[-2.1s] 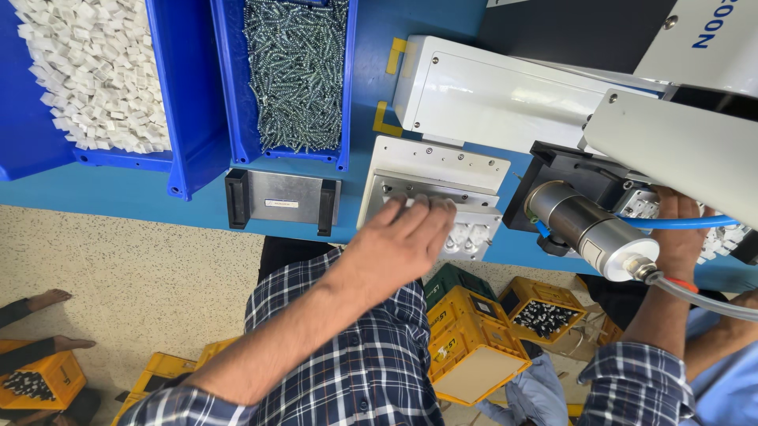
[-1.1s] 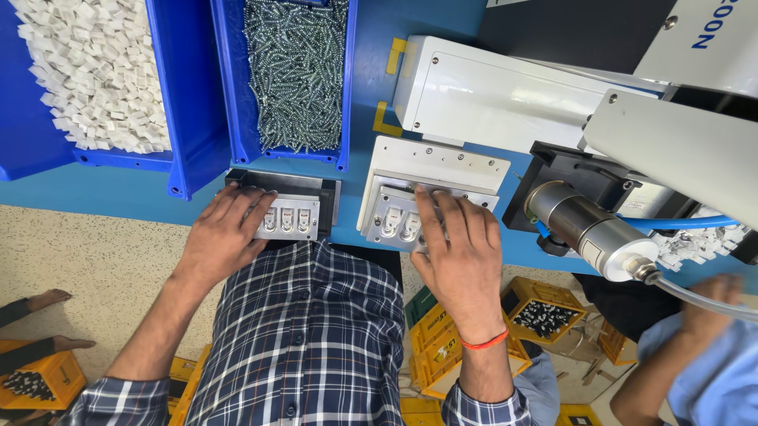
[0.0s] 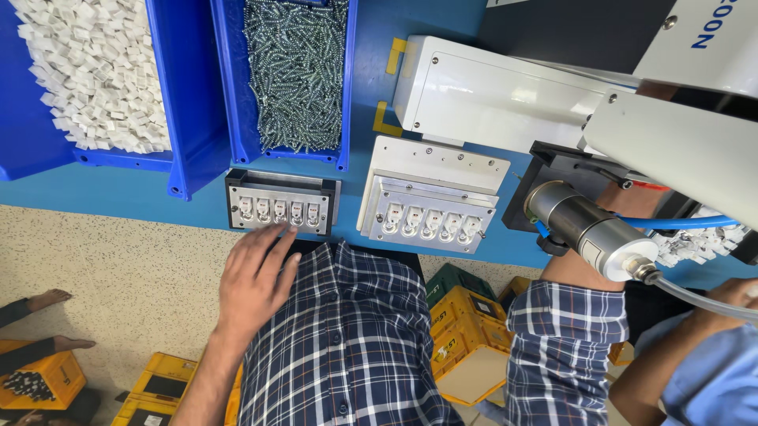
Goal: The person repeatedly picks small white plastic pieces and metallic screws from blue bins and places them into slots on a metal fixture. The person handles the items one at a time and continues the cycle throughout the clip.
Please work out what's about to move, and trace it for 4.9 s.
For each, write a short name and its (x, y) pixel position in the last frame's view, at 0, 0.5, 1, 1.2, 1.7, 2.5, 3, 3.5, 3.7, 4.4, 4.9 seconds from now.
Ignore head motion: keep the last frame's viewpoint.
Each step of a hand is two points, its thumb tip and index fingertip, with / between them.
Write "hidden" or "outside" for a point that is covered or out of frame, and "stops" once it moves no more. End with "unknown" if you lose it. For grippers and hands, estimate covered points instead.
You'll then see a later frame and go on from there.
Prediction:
handful of metal screws: hidden hidden (305, 92) (285, 124) (264, 141) (247, 261) (252, 264) (226, 249) (217, 242) (261, 257) (237, 248)
left hand: (298, 255)/(291, 228) (304, 108)/(330, 63) (301, 101)/(295, 94) (276, 131)/(268, 125) (254, 134)/(251, 143) (250, 272)/(263, 259) (250, 268)/(263, 260) (216, 245)/(227, 243) (216, 244)/(228, 234) (257, 265)/(258, 239) (234, 253)/(242, 236)
right hand: (606, 133)/(617, 129) (553, 222)/(564, 214) (491, 276)/(495, 270) (466, 292)/(469, 282) (356, 275)/(360, 265) (266, 282)/(260, 264) (267, 280)/(271, 268) (299, 247)/(303, 241) (313, 231)/(315, 225) (265, 265)/(269, 254) (298, 228)/(298, 220)

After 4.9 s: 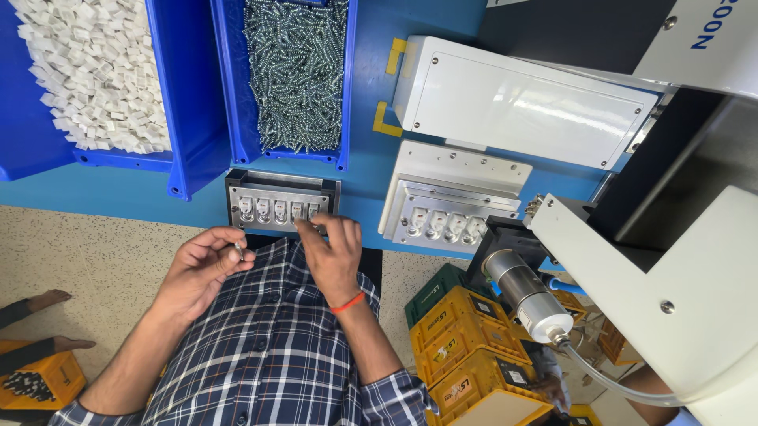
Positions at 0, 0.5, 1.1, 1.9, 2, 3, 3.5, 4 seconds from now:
handful of metal screws: (238, 248) (237, 256) (248, 267) (231, 241) (234, 241) (241, 241) (212, 233) (207, 235)
left hand: (235, 253)/(243, 236) (239, 265)/(239, 247) (248, 274)/(246, 256) (225, 242)/(219, 225) (228, 242)/(223, 226) (240, 245)/(239, 226) (201, 233)/(206, 223) (195, 236)/(201, 225)
right hand: (299, 228)/(298, 220) (300, 224)/(297, 215) (255, 274)/(250, 266) (283, 221)/(280, 211) (281, 220)/(278, 211) (250, 251)/(248, 242) (263, 223)/(264, 218) (262, 223)/(262, 218)

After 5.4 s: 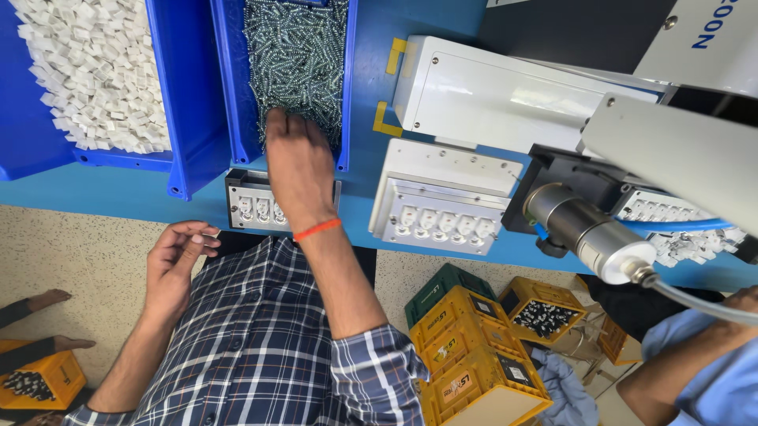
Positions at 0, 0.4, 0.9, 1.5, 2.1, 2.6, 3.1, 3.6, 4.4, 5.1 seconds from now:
handful of small white plastic pieces: hidden hidden hidden hidden (90, 101) (178, 270) (201, 255) (208, 256) (224, 256) (241, 258)
left hand: (198, 237)/(205, 226) (184, 230)/(189, 220) (146, 209)/(142, 203) (177, 111)/(155, 96) (71, 82)/(91, 109) (167, 255)/(185, 275) (199, 243)/(210, 260) (202, 241)/(212, 258) (213, 239)/(234, 271) (235, 240)/(248, 275)
right hand: (282, 138)/(278, 119) (246, 225)/(239, 212) (246, 218)/(245, 215) (244, 214)/(246, 205) (253, 267)/(270, 260) (181, 298)/(191, 281) (270, 253)/(266, 241) (312, 224)/(313, 214) (309, 215)/(311, 207) (272, 246)/(273, 239)

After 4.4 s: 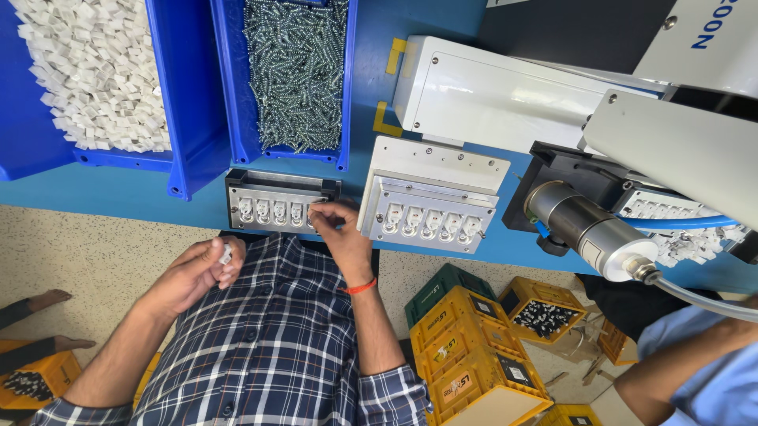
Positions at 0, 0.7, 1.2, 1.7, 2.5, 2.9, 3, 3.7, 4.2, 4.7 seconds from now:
handful of small white plastic pieces: (225, 254) (243, 257) (229, 239) (225, 239) (226, 234) (217, 235) (217, 235) (217, 239) (215, 232) (201, 232)
left hand: (215, 238)/(235, 270) (237, 239)/(249, 273) (228, 236)/(248, 235) (226, 237)/(237, 234) (225, 234)/(244, 224) (213, 229)/(235, 220) (213, 229)/(235, 221) (210, 228)/(238, 219) (212, 222)/(234, 211) (198, 225)/(221, 213)
right hand: (310, 214)/(312, 206) (274, 244)/(275, 237) (296, 216)/(296, 209) (296, 209)/(294, 204) (281, 214)/(280, 205) (277, 215)/(277, 208) (278, 213)/(277, 208) (234, 250)/(228, 240) (258, 221)/(252, 207) (262, 212)/(260, 205)

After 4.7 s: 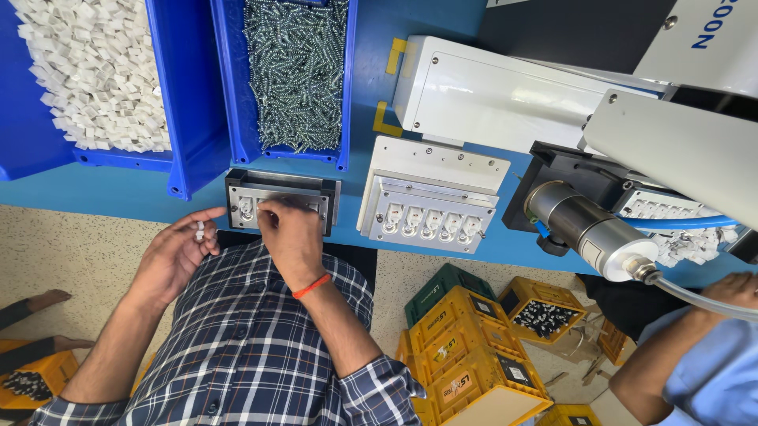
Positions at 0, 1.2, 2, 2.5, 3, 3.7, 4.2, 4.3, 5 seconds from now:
handful of assembled white plastic parts: hidden hidden hidden hidden (221, 228) (5, 205) hidden hidden hidden
left hand: (197, 226)/(220, 213) (65, 187)/(46, 142) (241, 219)/(241, 204) (274, 225)/(271, 206) (202, 214)/(223, 223) (75, 224)/(84, 200) (99, 236)/(104, 224) (54, 241)/(60, 231) (424, 219)/(443, 186)
right hand: (261, 212)/(259, 205) (242, 213)/(238, 207) (261, 218)/(262, 205) (294, 221)/(296, 207) (307, 222)/(309, 202) (106, 245)/(87, 224) (275, 209)/(263, 178) (274, 217)/(265, 189) (589, 260)/(603, 246)

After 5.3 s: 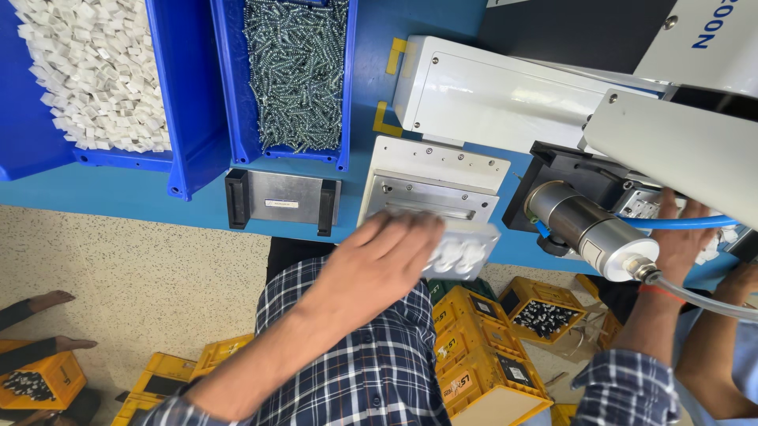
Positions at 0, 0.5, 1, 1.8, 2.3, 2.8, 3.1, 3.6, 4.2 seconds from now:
metal five-slot fixture plate: (436, 247) (274, 223) (280, 211) stops
metal five-slot fixture plate: (663, 209) (561, 263) (428, 229) (433, 221) stops
handful of metal screws: hidden hidden hidden hidden hidden hidden (274, 103) (275, 120) (264, 111)
left hand: (396, 243)/(422, 217) (269, 246)/(270, 199) (275, 235)/(281, 188) (303, 247)/(304, 229) (321, 134)/(318, 90) (300, 108)/(302, 83) (283, 99)/(285, 88) (247, 96)/(272, 95) (278, 110)/(290, 77)
right hand: (658, 216)/(675, 198) (546, 271)/(583, 242) (423, 248)/(422, 193) (640, 131)/(655, 119) (581, 197)/(593, 186) (439, 273)/(441, 265) (412, 277)/(415, 268) (373, 283)/(376, 272) (359, 282)/(359, 273)

